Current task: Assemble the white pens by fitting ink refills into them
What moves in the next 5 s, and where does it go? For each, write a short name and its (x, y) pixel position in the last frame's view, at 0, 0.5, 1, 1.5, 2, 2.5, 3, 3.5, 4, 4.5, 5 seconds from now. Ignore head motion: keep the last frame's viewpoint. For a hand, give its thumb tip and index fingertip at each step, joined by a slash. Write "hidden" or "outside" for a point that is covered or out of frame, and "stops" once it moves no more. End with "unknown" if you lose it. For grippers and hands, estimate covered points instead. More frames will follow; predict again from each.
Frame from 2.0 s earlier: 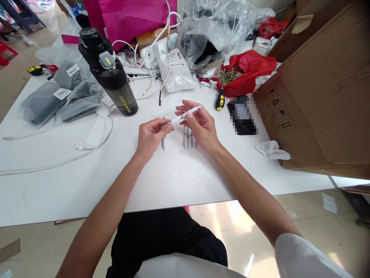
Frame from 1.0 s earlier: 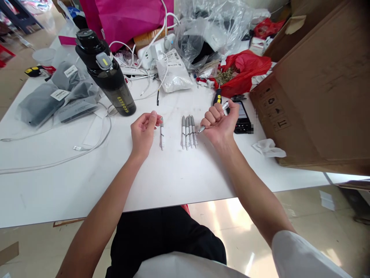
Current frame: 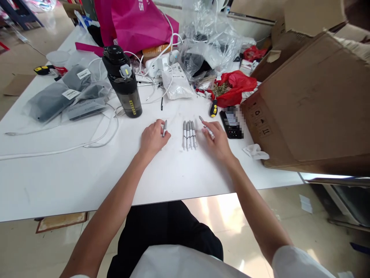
white pen with grey grip: (206, 127) (196, 134) stops
white pen with grey grip: (164, 130) (167, 125) (169, 119) (177, 127) (189, 143) (189, 145) (168, 154) (167, 164) (160, 184) (167, 180) (154, 181)
crumpled white tissue: (256, 152) (256, 152) (254, 151) (224, 156) (198, 159) (199, 157) (188, 168) (181, 161) (194, 176) (195, 186) (171, 169)
left hand: (166, 133)/(166, 126) (169, 123)/(166, 119) (166, 117)/(167, 116) (182, 123)/(179, 129) (197, 160)/(190, 158) (199, 161)/(187, 157) (178, 161)/(174, 169) (180, 167)/(172, 173) (179, 187)/(168, 194) (181, 186)/(174, 190) (170, 179)/(159, 190)
right hand: (204, 128)/(201, 122) (194, 144)/(193, 132) (258, 155)/(256, 144) (227, 160)/(228, 160) (201, 164)/(204, 159) (196, 158)/(199, 161) (197, 164)/(199, 167) (189, 168)/(190, 168) (211, 164)/(212, 173) (208, 160)/(207, 171) (187, 190)/(185, 197)

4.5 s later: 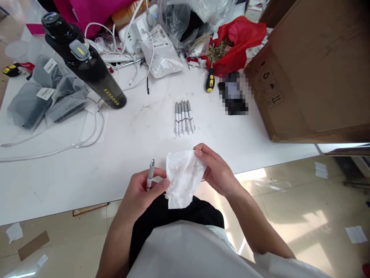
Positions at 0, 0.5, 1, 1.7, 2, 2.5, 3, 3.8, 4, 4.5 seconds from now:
white pen with grey grip: (150, 176) (136, 180) (126, 172) (131, 182) (129, 185) (133, 169) (136, 157) (154, 157) (161, 155) hidden
crumpled white tissue: (183, 178) (159, 161) (160, 168) (172, 181) (172, 178) (169, 157) (180, 151) (188, 161) (200, 164) (258, 127)
left hand: (168, 179)/(165, 182) (157, 173)/(149, 184) (143, 166)/(137, 178) (148, 171)/(147, 183) (149, 172)/(151, 179) unknown
right hand: (196, 147)/(198, 158) (173, 183)/(175, 189) (179, 190)/(193, 196) (182, 173)/(183, 181) (189, 169)/(198, 179) (189, 157)/(183, 150) (209, 151)/(186, 153) (203, 158)/(202, 160) (212, 155)/(216, 163) (253, 134)/(252, 129)

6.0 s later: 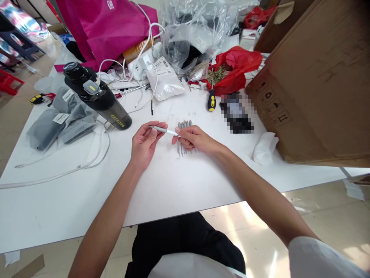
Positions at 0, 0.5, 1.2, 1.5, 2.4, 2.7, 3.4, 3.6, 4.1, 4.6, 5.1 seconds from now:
white pen with grey grip: (168, 131) (166, 133) (168, 135) (177, 129) (207, 129) (206, 130) (174, 128) (175, 127) (175, 132) (175, 130) (176, 129)
left hand: (158, 129)/(156, 124) (160, 131)/(156, 124) (159, 127)/(153, 135) (170, 135)/(163, 138) (156, 130)/(166, 137) (176, 139)/(176, 139) (168, 135)/(165, 129) (168, 136)/(165, 129) (165, 135)/(164, 130) stops
right hand: (174, 129)/(174, 144) (173, 131)/(172, 142) (169, 139)/(175, 137) (182, 119)/(183, 124) (220, 102)/(218, 122) (222, 98)/(215, 122) (176, 127)/(181, 122) (177, 129)/(175, 126) (179, 129)/(183, 129) (176, 135)/(179, 130) (177, 130)/(183, 130)

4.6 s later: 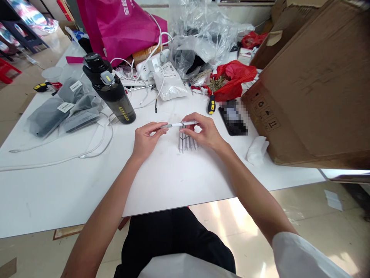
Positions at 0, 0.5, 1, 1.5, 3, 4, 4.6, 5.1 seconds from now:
white pen with grey grip: (179, 124) (181, 124) (200, 121) (216, 121) (171, 134) (172, 131) (173, 130) (172, 127)
left hand: (170, 128)/(169, 124) (169, 128)/(170, 124) (177, 132)/(176, 130) (168, 123)/(170, 128) (160, 119)/(157, 122) (169, 124)/(167, 120) (168, 123)/(168, 120) (160, 116)/(156, 123)
right hand: (181, 128)/(183, 126) (183, 124)/(186, 126) (216, 97)/(206, 113) (237, 94)/(225, 118) (171, 134)/(173, 144) (175, 128)/(173, 141) (176, 126)/(175, 139) (175, 129)/(176, 133)

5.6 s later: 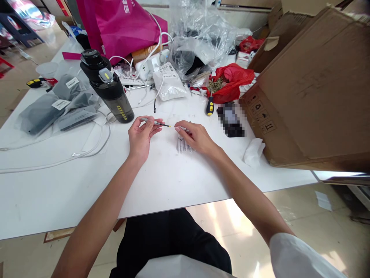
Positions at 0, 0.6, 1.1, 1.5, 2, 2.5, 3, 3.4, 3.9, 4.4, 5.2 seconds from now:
left hand: (155, 114)/(151, 121) (145, 111)/(146, 119) (159, 117)/(157, 122) (175, 130)/(172, 126) (175, 130)/(171, 127) (174, 130)/(170, 129) (172, 131)/(170, 130) stops
right hand: (176, 129)/(174, 130) (180, 127)/(180, 130) (177, 131)/(176, 131) (172, 135)/(173, 136) (171, 134)/(174, 133) (172, 131)/(173, 138) (172, 133)/(175, 135) (171, 134)/(176, 136) (172, 132)/(172, 142) (172, 133)/(174, 142) (174, 132)/(177, 137)

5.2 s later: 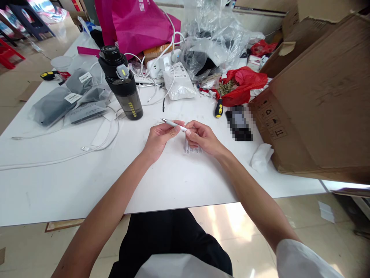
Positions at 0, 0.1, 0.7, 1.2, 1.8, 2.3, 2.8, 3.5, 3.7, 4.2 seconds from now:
white pen with grey grip: (180, 127) (181, 127) (178, 126) (176, 124) (204, 108) (221, 124) (223, 126) (229, 118) (208, 136) (204, 137)
left hand: (183, 128)/(182, 129) (182, 127)/(181, 127) (178, 122)/(178, 121) (175, 118)/(179, 120) (164, 111)/(171, 118) (163, 111)/(170, 122) (165, 111)/(172, 124) (184, 133)/(184, 132) (192, 151)/(193, 136) (193, 156)/(193, 139)
right hand: (186, 131)/(187, 136) (184, 134)/(189, 138) (187, 124)/(187, 136) (188, 123)/(184, 138) (222, 100)/(216, 110) (243, 98)/(229, 122) (253, 99)/(231, 124) (228, 118)/(222, 116) (206, 143)/(204, 133) (223, 140)/(227, 129)

